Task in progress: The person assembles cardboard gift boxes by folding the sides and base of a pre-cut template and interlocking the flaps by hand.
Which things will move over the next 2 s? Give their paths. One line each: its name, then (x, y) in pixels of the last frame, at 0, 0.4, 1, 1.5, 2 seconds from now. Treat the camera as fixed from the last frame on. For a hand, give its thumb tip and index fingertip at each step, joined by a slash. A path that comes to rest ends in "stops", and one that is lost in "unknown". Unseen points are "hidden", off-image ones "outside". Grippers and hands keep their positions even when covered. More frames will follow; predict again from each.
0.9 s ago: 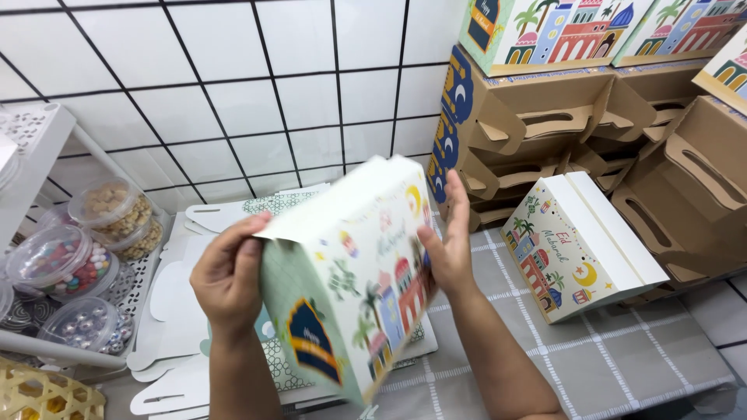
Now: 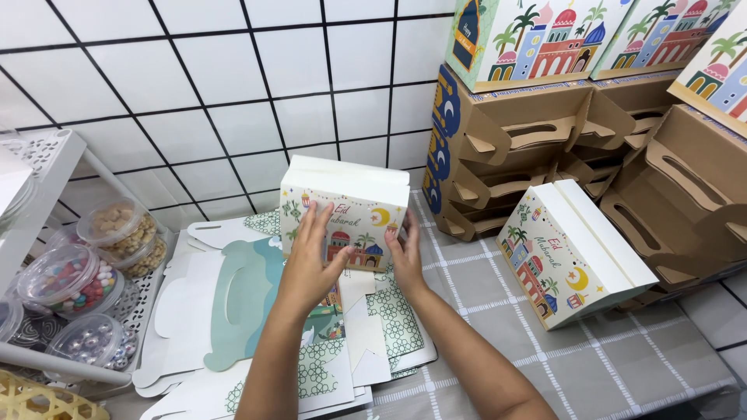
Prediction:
Eid Mubarak gift box with green sides: (344, 216) (312, 212) (370, 251) (391, 283) (392, 286)
left hand: (352, 247)/(331, 203) (354, 244)/(329, 198) (327, 248)/(336, 212) (355, 258)/(359, 224) (365, 263)/(373, 225)
right hand: (385, 231)/(406, 210) (363, 253)/(353, 258) (414, 249)/(396, 213) (434, 259)/(413, 230) (444, 262)/(408, 241)

